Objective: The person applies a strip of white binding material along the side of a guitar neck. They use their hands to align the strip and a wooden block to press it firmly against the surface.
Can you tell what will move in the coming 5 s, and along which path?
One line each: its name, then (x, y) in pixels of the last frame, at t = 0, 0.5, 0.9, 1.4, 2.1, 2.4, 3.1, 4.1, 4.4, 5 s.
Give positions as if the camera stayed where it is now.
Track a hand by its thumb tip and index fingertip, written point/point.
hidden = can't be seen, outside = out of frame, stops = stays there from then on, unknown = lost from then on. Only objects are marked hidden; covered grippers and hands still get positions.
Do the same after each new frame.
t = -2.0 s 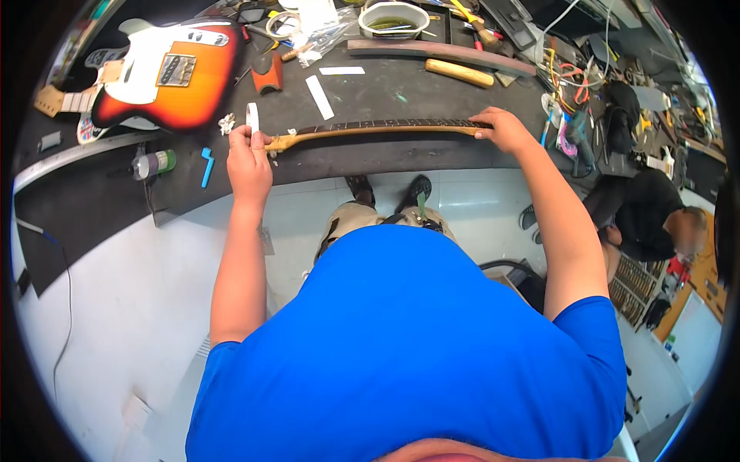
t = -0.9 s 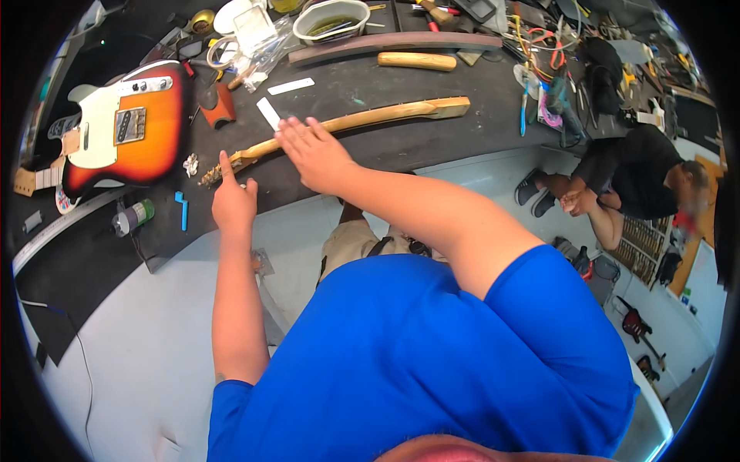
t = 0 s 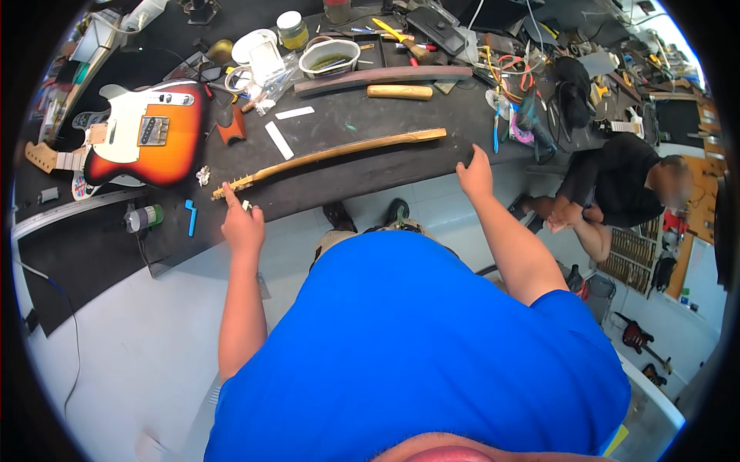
roll of white tape: (247, 207) (389, 172) (423, 153) (391, 153) (373, 159) (345, 173) (392, 193) (341, 147) (310, 153) (293, 186)
left hand: (254, 207)/(227, 184) (380, 197)/(378, 167) (423, 191)/(428, 168) (373, 172)/(392, 159) (388, 204)/(397, 186) (362, 219)/(372, 200) (411, 225)/(415, 209) (344, 158)/(340, 152) (306, 159)/(299, 163) (257, 195)/(273, 194)
right hand: (458, 162)/(476, 144) (416, 159)/(421, 141) (424, 149)/(428, 157) (407, 143)/(418, 135) (406, 192)/(412, 175) (380, 205)/(385, 199) (428, 195)/(434, 198) (441, 121)/(444, 118) (419, 133)/(421, 131) (355, 158)/(329, 165)

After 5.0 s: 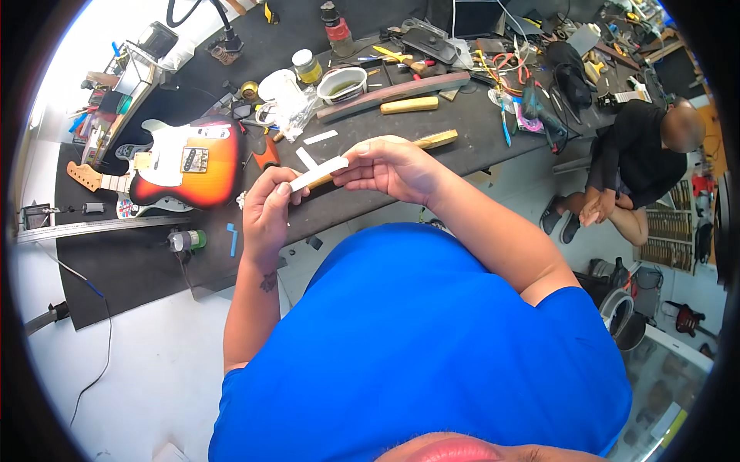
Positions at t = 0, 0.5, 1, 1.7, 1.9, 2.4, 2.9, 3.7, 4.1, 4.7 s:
roll of white tape: (317, 176) (323, 176) (362, 149) (341, 156) (326, 164) (298, 183) (281, 193) (280, 177) (306, 103) (310, 78)
long white tape strip: hidden (359, 167) (398, 136) (400, 135) (396, 137) (381, 154) (369, 159) (380, 152) (385, 147) (357, 170)
left hand: (286, 184)/(301, 185) (316, 185)/(317, 186) (359, 158)/(360, 163) (345, 166)/(335, 171) (338, 166)/(322, 176) (305, 183)/(297, 188) (282, 190)/(279, 193) (283, 180)/(278, 177) (309, 130)/(308, 116) (311, 121)/(310, 110)
right hand: (365, 147)/(345, 158) (389, 148)/(390, 151) (428, 121)/(428, 125) (448, 118)/(450, 125) (455, 115)/(454, 122) (455, 127)/(455, 128) (461, 129)/(462, 131) (478, 130)/(478, 132) (518, 170)/(521, 174) (352, 104)/(350, 81)

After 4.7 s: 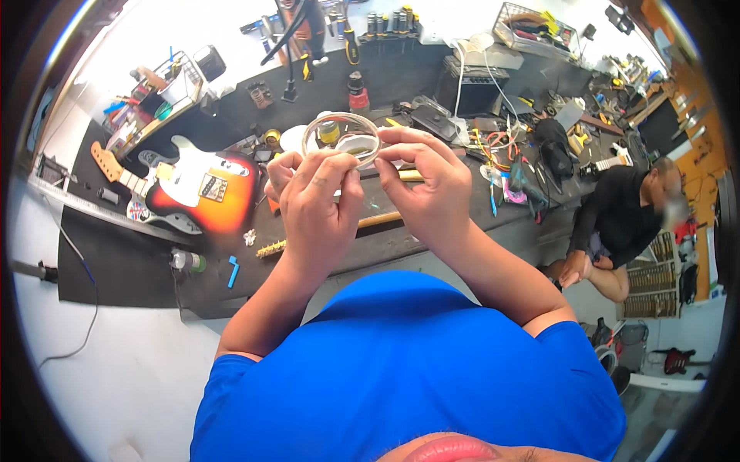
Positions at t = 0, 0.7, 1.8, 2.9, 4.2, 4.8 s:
roll of white tape: (341, 140) (319, 166) (334, 198) stops
long white tape strip: (371, 220) (340, 241) (403, 206) (367, 222) (367, 228) (367, 229)
left hand: (350, 174)/(351, 165) (319, 186)/(326, 187) (361, 237)/(365, 233) (300, 234)/(297, 233) (301, 240)/(293, 231) (301, 241)/(294, 233)
right hand: (381, 167)/(383, 150) (330, 192)/(336, 181) (468, 157)/(470, 157) (457, 198)/(458, 201) stops

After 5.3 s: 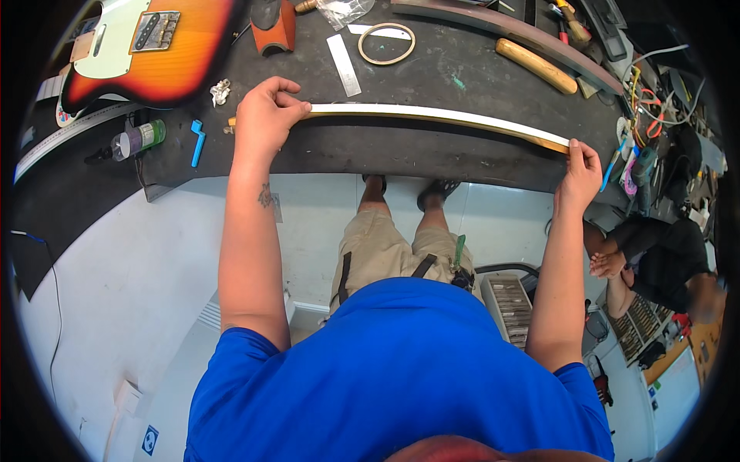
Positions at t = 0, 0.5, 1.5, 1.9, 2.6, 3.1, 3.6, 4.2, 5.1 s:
wooden guitar neck: (400, 114) (403, 113) (406, 114) (408, 117) (409, 117) (412, 116) (414, 116) (418, 117) (422, 116)
long white tape strip: (428, 111) (431, 111) (434, 113) (436, 115) (435, 115) (438, 114) stops
left hand: (306, 107)/(296, 91) (308, 111)/(313, 103) (318, 126)/(321, 107) (325, 134)/(326, 106) (333, 140)/(336, 103) (356, 148)/(357, 100) (368, 147)/(371, 100) (368, 147)/(359, 97) (384, 154)/(393, 101)

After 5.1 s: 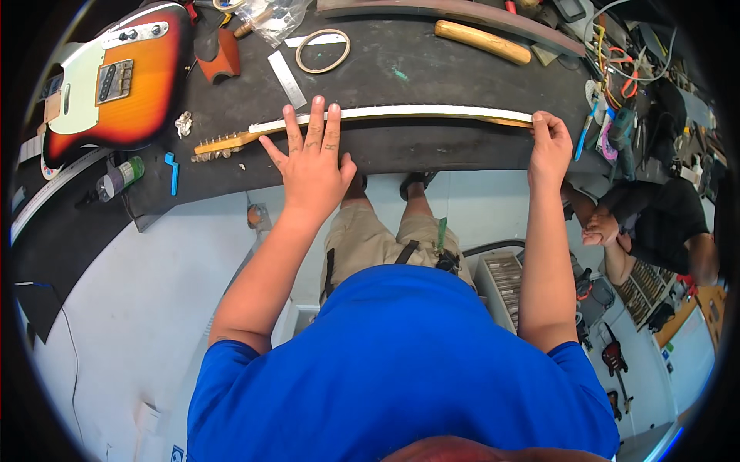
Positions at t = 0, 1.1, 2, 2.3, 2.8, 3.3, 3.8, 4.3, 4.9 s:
wooden guitar neck: (364, 115) (373, 114) (378, 115) (377, 114) (386, 113) (388, 111) (391, 113) (389, 112) (401, 112)
long white tape strip: (392, 110) (396, 113) (398, 117) (399, 114) (404, 113) (405, 112) (408, 112) (405, 111) (415, 113)
left hand: (341, 156)/(338, 105) (364, 155)/(363, 102) (379, 158)/(391, 110) unknown
right hand: (537, 113)/(535, 113) (530, 115)/(531, 118) (531, 119)/(531, 121) (530, 117)/(530, 119) (528, 115)/(527, 120) stops

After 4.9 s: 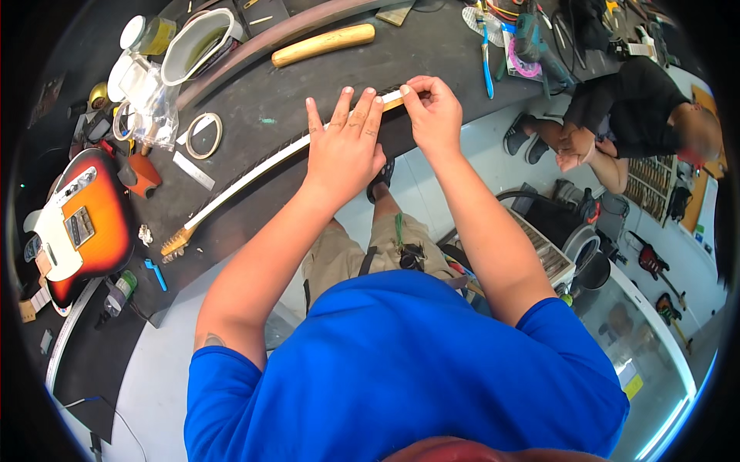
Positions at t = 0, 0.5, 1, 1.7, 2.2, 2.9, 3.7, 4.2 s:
left hand: (369, 144)/(379, 100) (371, 143)/(382, 97) (373, 137)/(386, 93) (372, 138)/(385, 93) (374, 137)/(386, 93) (374, 138)/(385, 94) (383, 130)/(395, 83) (406, 106)/(399, 71)
right hand: (404, 86)/(408, 89) (401, 88)/(406, 89) (415, 83)/(422, 78) (404, 85)/(404, 85) (403, 83)/(404, 83) (403, 84)/(403, 84) (407, 79)/(399, 81) (416, 82)/(403, 78)

